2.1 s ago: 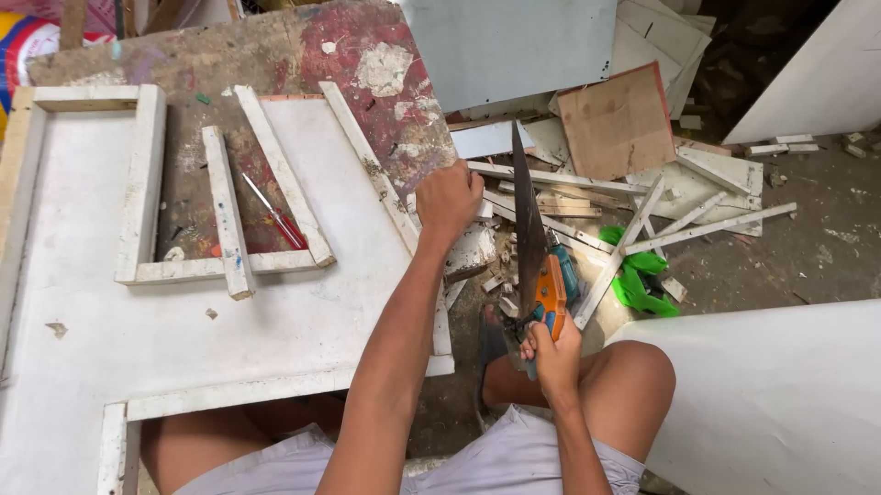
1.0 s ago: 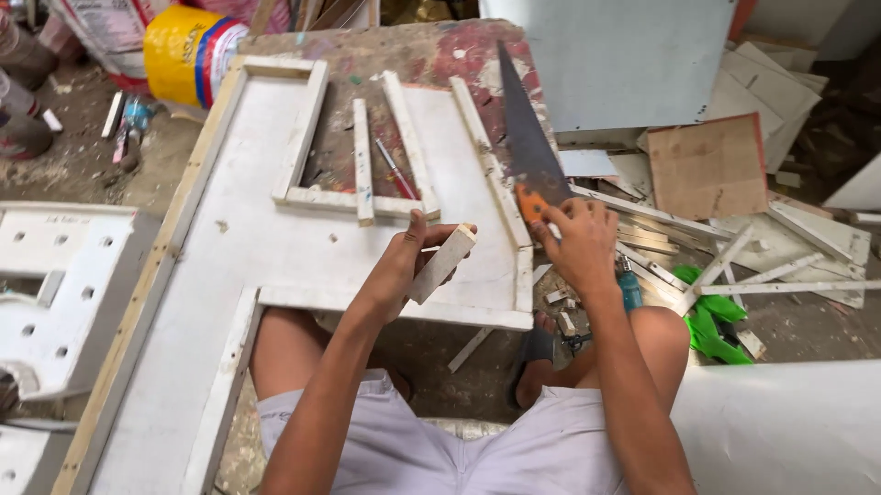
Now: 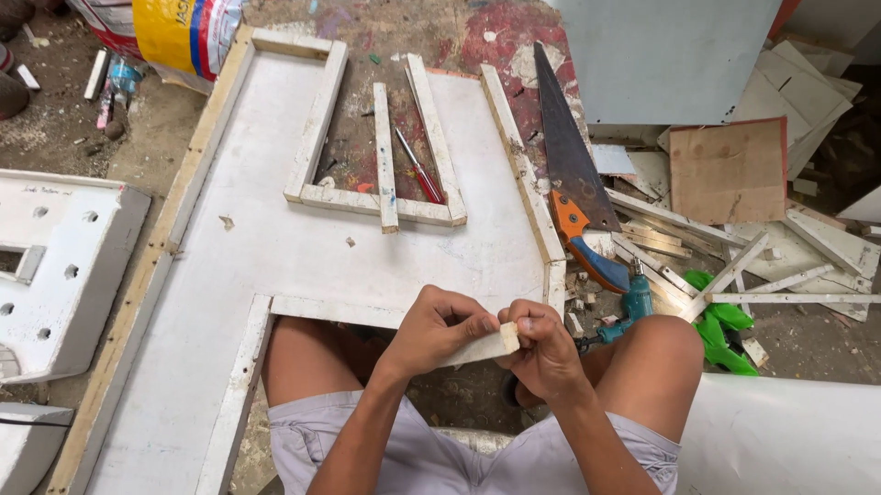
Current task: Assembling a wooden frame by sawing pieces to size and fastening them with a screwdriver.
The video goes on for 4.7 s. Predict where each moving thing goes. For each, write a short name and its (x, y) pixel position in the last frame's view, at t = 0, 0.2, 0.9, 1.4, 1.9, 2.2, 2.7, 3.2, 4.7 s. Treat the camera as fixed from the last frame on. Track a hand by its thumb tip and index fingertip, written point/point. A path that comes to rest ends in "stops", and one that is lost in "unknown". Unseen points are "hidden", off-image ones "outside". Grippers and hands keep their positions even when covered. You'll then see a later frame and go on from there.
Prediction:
hand saw with orange and blue handle: (570, 172) (570, 172) (570, 172) (570, 172) (570, 172) (570, 172) (563, 169) (564, 176) (628, 263)
short white wooden block: (482, 345) (482, 329) (461, 59) (458, 65) (461, 64) (461, 74) (472, 66) (563, 165) (596, 199)
left hand: (496, 323)/(499, 336) (483, 291)/(496, 329) (466, 71)/(449, 70) (460, 79)/(454, 70) (438, 69)/(447, 76) (445, 71)/(476, 65) (469, 69)/(484, 47) (571, 154)/(570, 162) (586, 206)/(591, 205)
right hand: (515, 322)/(525, 342) (515, 309)/(516, 324) (537, 258)/(539, 277) (539, 247)/(539, 264) (538, 246)/(539, 263) (538, 243)/(538, 260) (580, 227)/(579, 240) (578, 252)/(589, 249) (652, 339)/(652, 345)

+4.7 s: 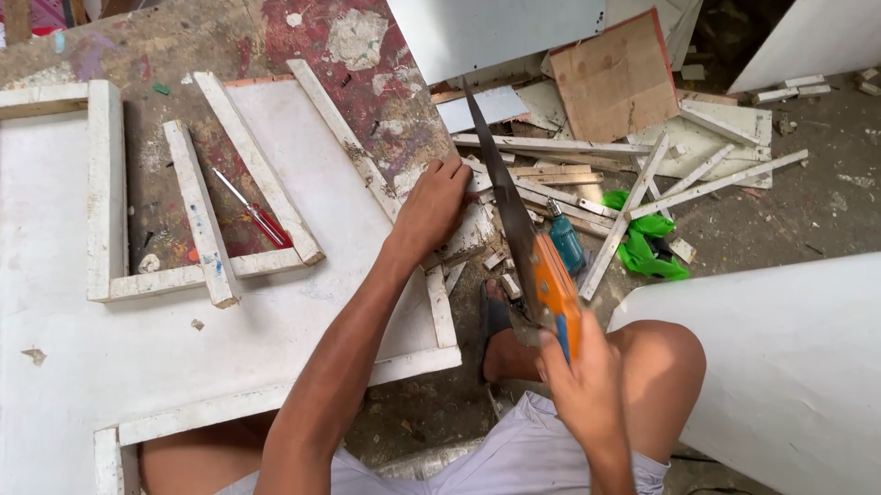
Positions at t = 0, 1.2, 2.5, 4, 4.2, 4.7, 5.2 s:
hand saw with orange and blue handle: (520, 237) (510, 224) (527, 278) (528, 217) (507, 211) (510, 228) (520, 258)
short white wooden block: (465, 180) (462, 180) (469, 177) (476, 205) stops
left hand: (458, 191)/(463, 189) (470, 193)/(465, 189) (471, 184)/(462, 176) (486, 213)/(469, 207) (485, 209)/(467, 207) (481, 198)/(466, 207) (482, 199)/(467, 208)
right hand: (546, 331)/(550, 335) (537, 340)/(543, 356) (563, 351)/(580, 368) (546, 337)/(550, 342) (526, 326)/(528, 332) (536, 339)/(539, 347) (544, 363)/(550, 372)

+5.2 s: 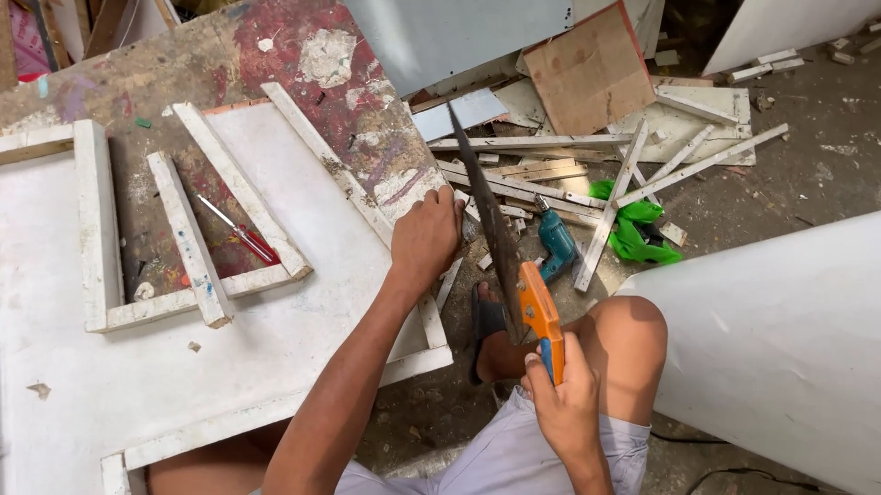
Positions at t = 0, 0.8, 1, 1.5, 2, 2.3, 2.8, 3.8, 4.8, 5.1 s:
hand saw with orange and blue handle: (507, 254) (405, 128) (392, 142) stops
short white wooden block: (457, 203) (390, 349) (351, 386) (310, 446) (242, 457) (287, 488) (269, 290) (243, 99) (213, 102) (216, 99)
left hand: (460, 200)/(448, 210) (402, 358)/(403, 319) (363, 396)/(356, 327) (335, 449)/(315, 383) (262, 460)/(233, 398) outside/(286, 434) (285, 309)/(267, 270) (226, 109)/(248, 81) (198, 119)/(194, 88) (196, 119)/(181, 83)
right hand: (532, 353)/(539, 362) (424, 225)/(431, 204) (397, 261)/(385, 247) (359, 433)/(360, 428) outside (344, 487)/(355, 461) (368, 396)/(340, 383) (410, 244)/(401, 245) (222, 120)/(202, 92) (232, 102)/(215, 95)

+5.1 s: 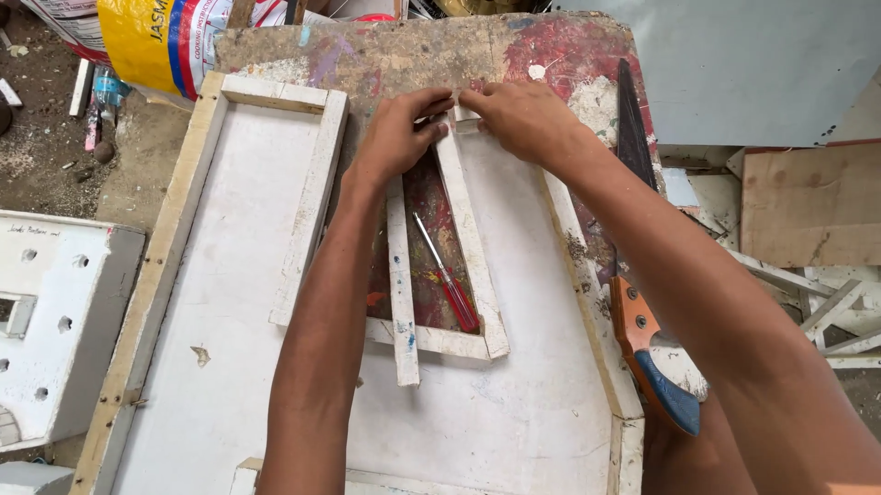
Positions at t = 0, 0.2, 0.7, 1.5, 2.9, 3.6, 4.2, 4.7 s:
short white wooden block: (474, 115) (475, 110) (484, 115) (488, 120) (486, 127) (487, 127) (487, 115) (490, 113)
left hand: (447, 131)/(451, 88) (447, 132)/(453, 88) (459, 131)/(464, 94) (450, 129)/(454, 122) (445, 113)/(458, 114) (464, 139)/(459, 114) (470, 123)/(461, 100) (474, 124)/(466, 101)
right hand: (484, 123)/(471, 110) (480, 123)/(464, 103) (481, 132)/(466, 102) (502, 143)/(515, 124) (499, 131)/(488, 118) (499, 133)/(489, 121) (502, 126)/(496, 102) (536, 108)/(505, 93)

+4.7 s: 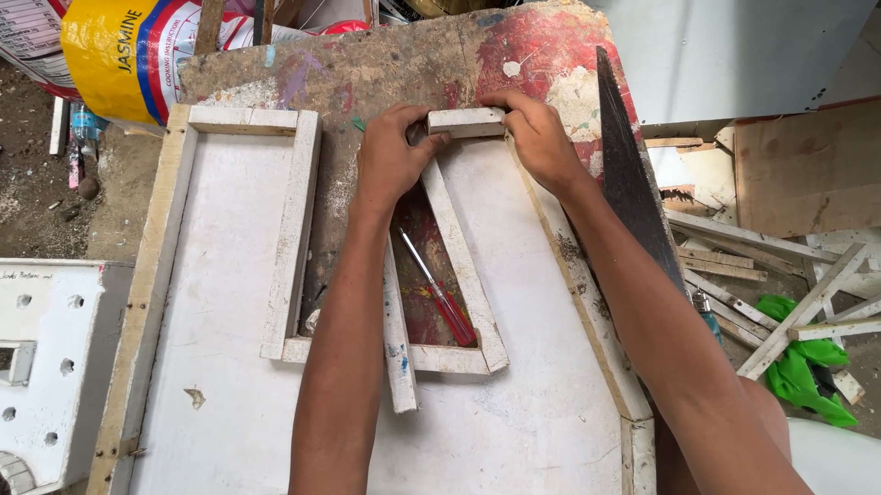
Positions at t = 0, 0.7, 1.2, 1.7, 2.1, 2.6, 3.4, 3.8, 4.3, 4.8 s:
short white wooden block: (465, 122) (465, 124) (465, 123) (466, 124) (468, 124) (470, 149) (469, 145) (458, 142) (458, 150) (458, 150)
left hand: (449, 135)/(439, 112) (441, 145)/(433, 123) (451, 140)/(439, 115) (445, 132)/(445, 113) (452, 126)/(448, 109) (453, 159)/(451, 124) (455, 164)/(445, 138) (457, 157)/(446, 133) (440, 150)/(447, 134) (446, 152)/(447, 135)
right hand: (511, 113)/(478, 100) (496, 118)/(486, 108) (487, 126)/(478, 104) (483, 122)/(480, 105) (491, 115)/(487, 102) (499, 138)/(473, 131) (488, 159)/(470, 134) (467, 154)/(444, 124) (464, 166)/(454, 141) (466, 160)/(451, 143)

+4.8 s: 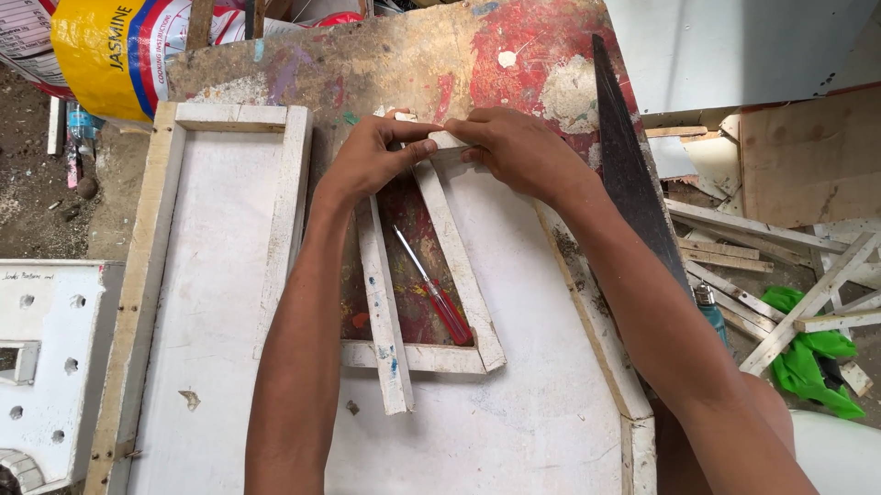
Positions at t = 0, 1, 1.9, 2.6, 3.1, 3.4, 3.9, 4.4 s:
short white wooden block: (454, 143) (443, 118) (447, 124) (453, 123) (461, 122) (469, 120) (465, 123) (460, 126)
left hand: (442, 145)/(442, 127) (414, 132)/(415, 89) (441, 140)/(426, 121) (442, 139)/(428, 121) (435, 141)/(423, 129) (442, 138)/(418, 122) (449, 140)/(436, 116) (456, 144)/(433, 124)
right hand: (462, 154)/(447, 136) (455, 129)/(434, 105) (450, 140)/(436, 109) (458, 34)/(462, 69) (429, 37)/(438, 76) (429, 26)/(421, 76) (585, 107)/(616, 172) (664, 315)/(678, 358)

